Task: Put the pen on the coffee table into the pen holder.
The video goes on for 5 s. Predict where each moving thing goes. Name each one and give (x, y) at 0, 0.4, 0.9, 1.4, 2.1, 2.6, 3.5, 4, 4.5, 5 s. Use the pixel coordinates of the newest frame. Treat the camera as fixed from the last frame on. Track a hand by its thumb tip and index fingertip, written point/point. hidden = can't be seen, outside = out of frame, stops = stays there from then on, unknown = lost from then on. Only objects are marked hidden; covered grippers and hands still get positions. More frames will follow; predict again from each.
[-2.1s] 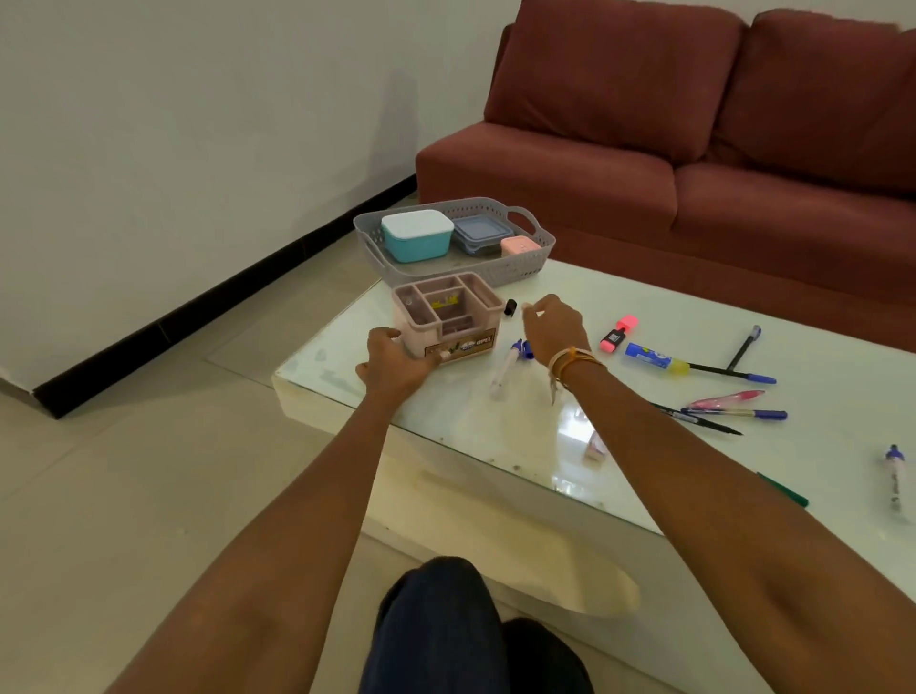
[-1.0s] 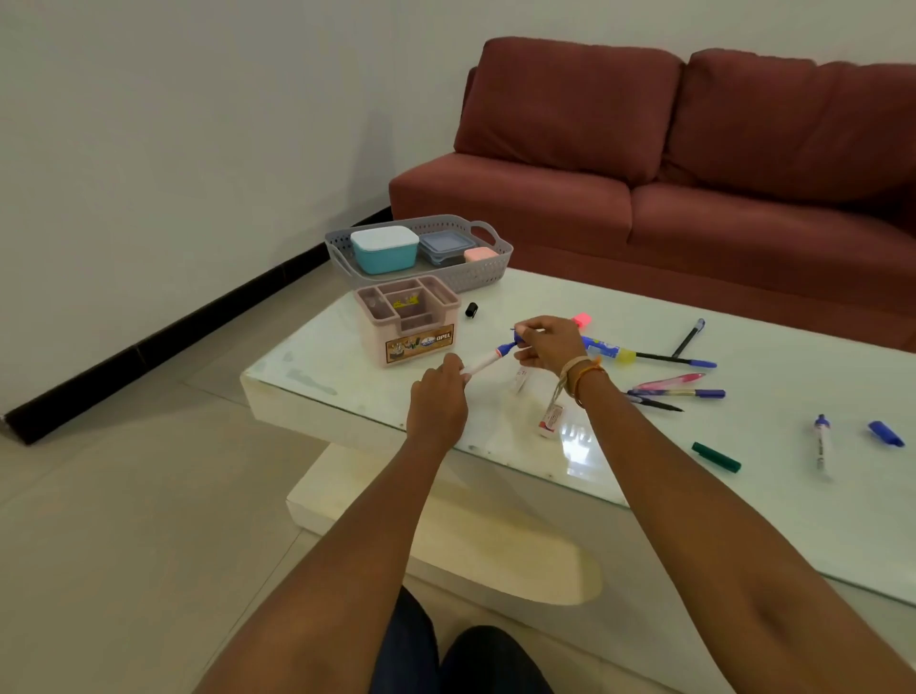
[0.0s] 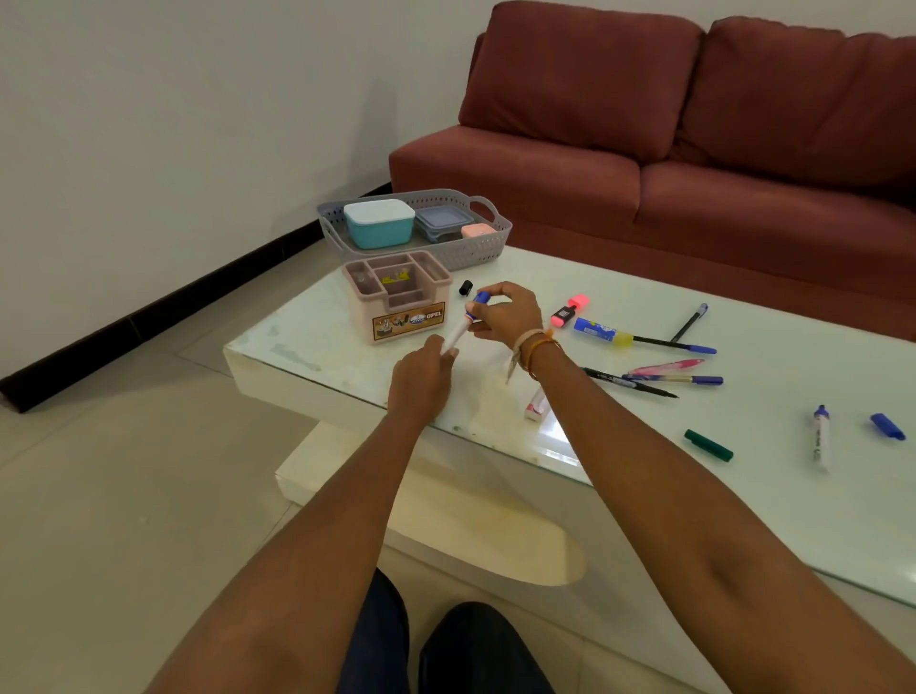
white marker with blue tip: (461, 328) (457, 247) (427, 239) (420, 253) stops
blue marker cap: (481, 299) (483, 192) (427, 193) (415, 228) stops
white marker with black tip: (511, 365) (511, 365) (511, 365) (511, 365) (453, 334) (452, 316) (461, 315) (448, 317) (439, 320) (412, 230)
black marker cap: (465, 288) (465, 288) (465, 288) (465, 288) (465, 288) (467, 281) (477, 288) (461, 291) (446, 287) (430, 166)
left hand: (456, 348)/(444, 352) (384, 335)/(355, 326) (409, 308)/(365, 292) (414, 330)/(369, 329) (463, 334)/(450, 331) (452, 321)/(439, 321) (457, 321)/(447, 322) (444, 321)/(436, 314) (449, 318)/(447, 326) (378, 324)/(350, 320)
right hand: (468, 305)/(479, 297) (467, 198)/(480, 182) (420, 207)/(427, 189) (522, 273)/(519, 278) (450, 320)/(460, 329) (458, 283)/(467, 284) (476, 279)/(478, 280) (459, 280)/(459, 279) (440, 303)/(440, 282) (410, 187)/(425, 163)

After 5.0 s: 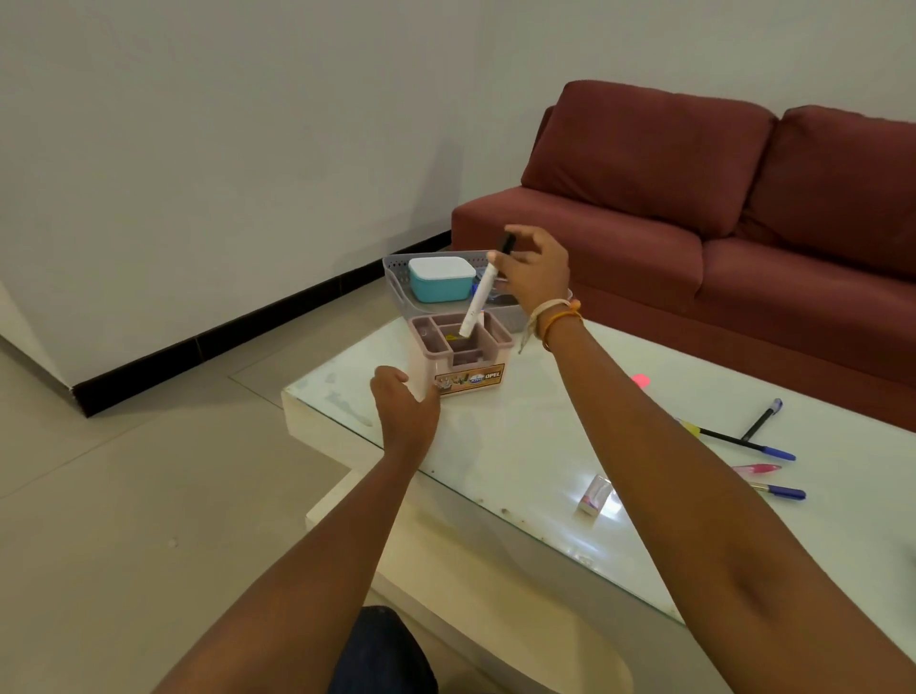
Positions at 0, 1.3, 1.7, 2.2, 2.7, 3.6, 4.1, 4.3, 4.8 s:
white marker with black tip: (479, 298) (443, 351) (443, 351) (443, 351) hidden hidden hidden hidden hidden
black marker cap: (508, 243) (445, 343) stops
black and pink highlighter: (622, 394) (622, 394) (612, 400) (555, 402) (521, 404) (515, 404) (499, 403) (503, 397) (466, 346)
pink highlighter cap: (641, 381) hidden (621, 374) (555, 384) (558, 376) (533, 387) (509, 384) (514, 370) (468, 322)
left hand: (433, 386)/(407, 378) (560, 415)/(550, 420) (593, 400)/(570, 392) (561, 405)/(539, 402) (525, 415)/(516, 407) (520, 412)/(513, 402) (505, 409)/(499, 402) (519, 405)/(508, 405) (424, 385)/(420, 383)
right hand: (484, 259)/(501, 237) (635, 376)/(638, 368) (610, 376)/(615, 371) (551, 384)/(557, 382) (549, 374)/(558, 367) (538, 381)/(535, 373) (510, 381)/(508, 370) (511, 382)/(508, 360) (482, 321)/(462, 310)

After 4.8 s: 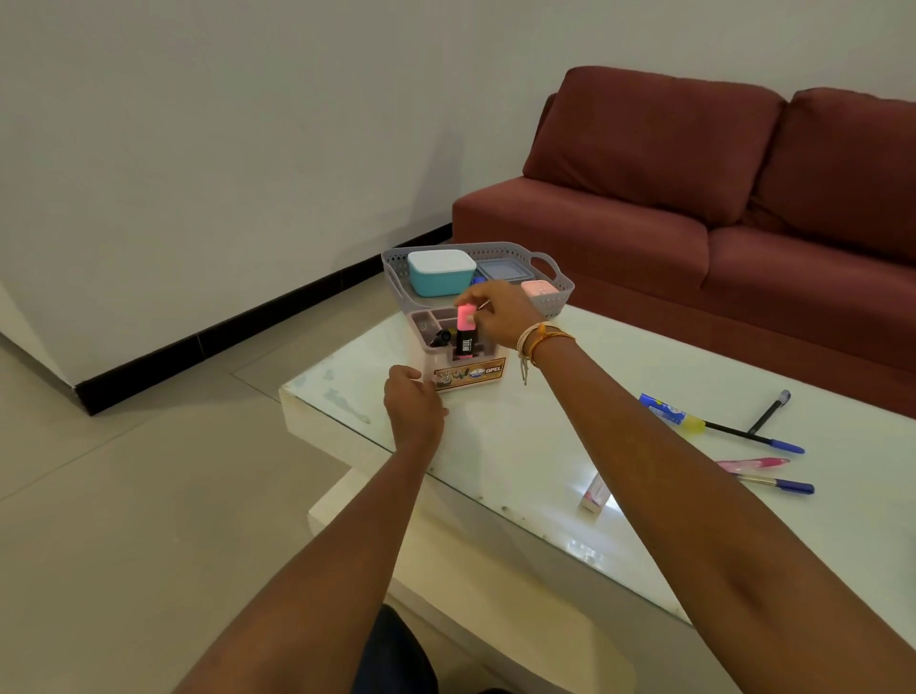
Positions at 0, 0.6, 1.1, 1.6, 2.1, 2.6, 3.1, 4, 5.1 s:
pink highlighter cap: (467, 316) (459, 344) stops
eraser in white and red sleeve: (597, 494) (597, 494) (599, 486) (513, 394) (476, 310) (473, 327) hidden hidden hidden
blue glue stick with yellow end: (671, 414) (671, 414) (671, 414) (671, 414) (671, 414) (671, 414) (671, 414) (619, 405) (470, 328)
left hand: (423, 380)/(419, 379) (468, 399)/(465, 405) (617, 503)/(577, 496) (513, 423)/(492, 409) (448, 388)/(442, 388) (454, 387)/(449, 386) (469, 405)/(469, 404) (503, 425)/(511, 418) (435, 394)/(424, 384)
right hand: (481, 315)/(460, 304) (517, 338)/(507, 327) (602, 466)/(623, 473) (514, 378)/(516, 366) (486, 299)/(469, 295) (482, 318)/(471, 313) (525, 330)/(515, 324) (618, 405)/(622, 400) (486, 322)/(481, 303)

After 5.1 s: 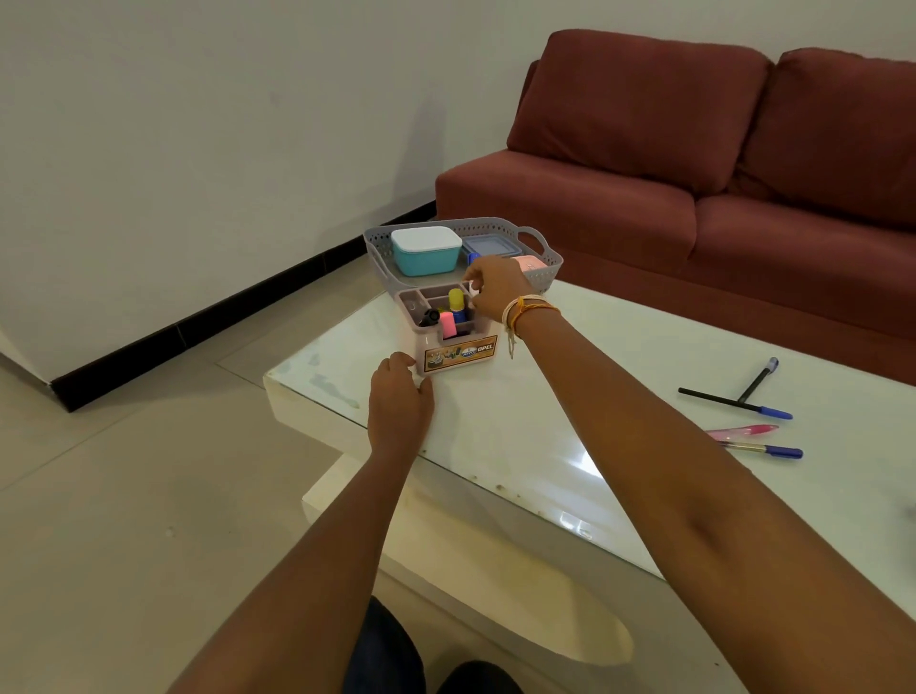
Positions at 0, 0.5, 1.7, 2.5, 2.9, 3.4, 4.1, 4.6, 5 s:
blue glue stick with yellow end: (458, 306) (440, 307) stops
thin dark green-tipped pen: (721, 465) (721, 465) (702, 462) (463, 382) (467, 380) (471, 390) (475, 353) (457, 262) (451, 283)
green pen cap: (791, 535) (791, 535) (762, 502) (548, 381) (537, 376) (520, 385) (515, 329) (466, 223) (453, 259)
left hand: (424, 375)/(413, 365) (484, 429)/(474, 406) (661, 458)/(656, 436) (423, 386)/(429, 375) (423, 384)/(428, 371) (439, 388)/(443, 379) (444, 386)/(437, 377) (425, 356)/(410, 363) (423, 356)/(414, 369)
right hand: (474, 300)/(468, 280) (582, 383)/(560, 377) (766, 506)/(767, 494) (547, 385)/(536, 377) (539, 380)/(528, 370) (520, 387)/(507, 379) (504, 321)/(507, 322) (454, 231)/(471, 225) (441, 273)/(458, 262)

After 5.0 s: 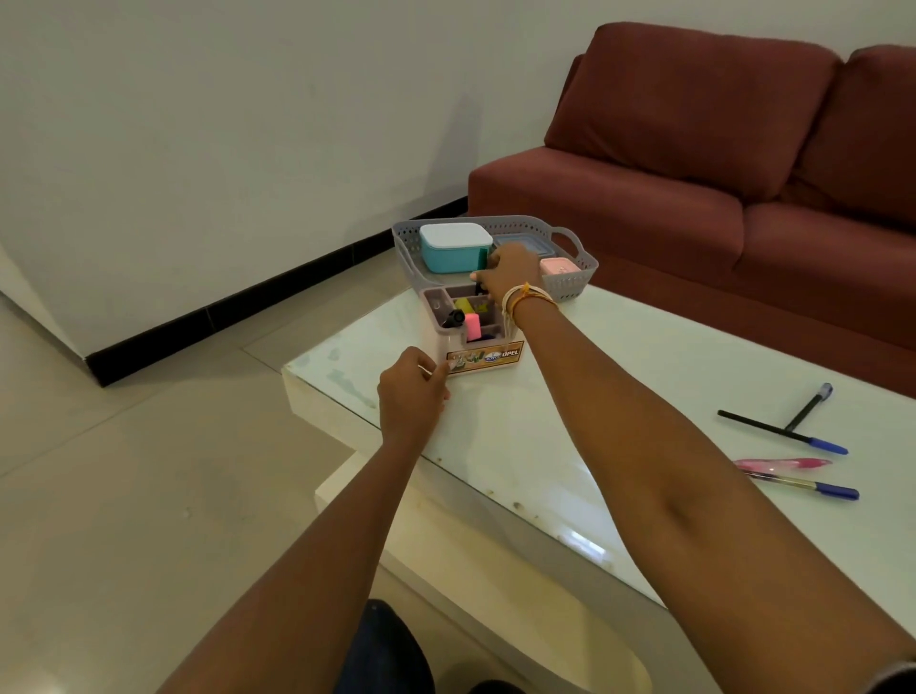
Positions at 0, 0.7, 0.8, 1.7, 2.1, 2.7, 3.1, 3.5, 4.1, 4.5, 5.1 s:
pink pen: (783, 464) (783, 464) (783, 464) (606, 443) (569, 422) (567, 413) (533, 370) (494, 368) (489, 359) (486, 347) (500, 266)
clear pen with dark blue cap: (800, 484) (800, 484) (800, 484) (618, 450) (580, 426) (576, 417) (578, 420) (537, 259) (470, 284) (454, 298) (454, 298)
left hand: (445, 358)/(436, 372) (592, 477)/(580, 441) (603, 478)/(594, 444) (607, 461)/(589, 439) (548, 432)/(536, 429) (545, 412)/(529, 420) (500, 390)/(508, 409) (466, 376)/(463, 378) (464, 379)/(458, 376) (465, 379)/(459, 373) (475, 377)/(455, 356)
right hand: (469, 273)/(489, 262) (664, 444)/(648, 426) (710, 468)/(698, 440) (633, 455)/(599, 438) (630, 425)/(635, 399) (601, 395)/(612, 401) (587, 369)/(598, 376) (551, 241)/(558, 233) (492, 263)/(488, 258) (500, 311)/(505, 321) (509, 219)/(509, 220)

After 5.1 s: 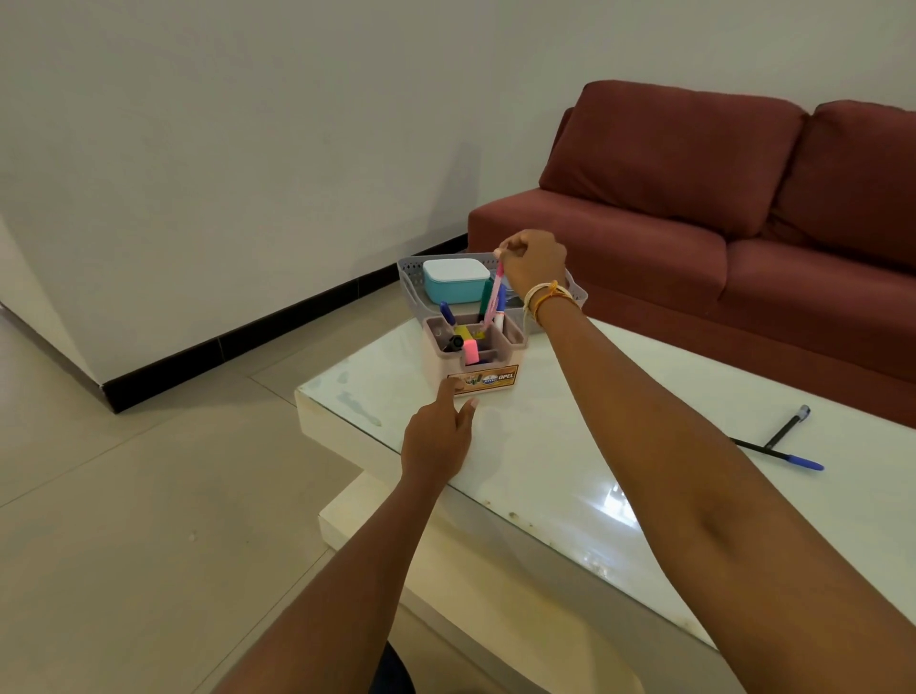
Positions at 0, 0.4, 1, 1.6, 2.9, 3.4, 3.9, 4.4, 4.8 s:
pink pen: (494, 296) (489, 324) (482, 323) stops
black pen with blue cap: (769, 452) (769, 452) (769, 452) (753, 449) (462, 305) (452, 309) stops
black pen with clear cap: (787, 428) (787, 428) (787, 428) (787, 428) (787, 428) (787, 428) (791, 424) (622, 395) (562, 344)
left hand: (473, 397)/(454, 378) (471, 397)/(454, 376) (533, 444)/(549, 433) (620, 444)/(628, 439) (441, 378)/(424, 353) (525, 427)/(513, 426) (620, 429)/(628, 418) (577, 413)/(584, 414) (484, 414)/(498, 408)
right hand: (503, 255)/(502, 256) (491, 301)/(497, 295) (646, 431)/(636, 418) (781, 472)/(785, 460) (471, 279)/(476, 269) (591, 372)/(580, 369) (761, 434)/(800, 442) (619, 427)/(621, 429) (527, 391)/(539, 387)

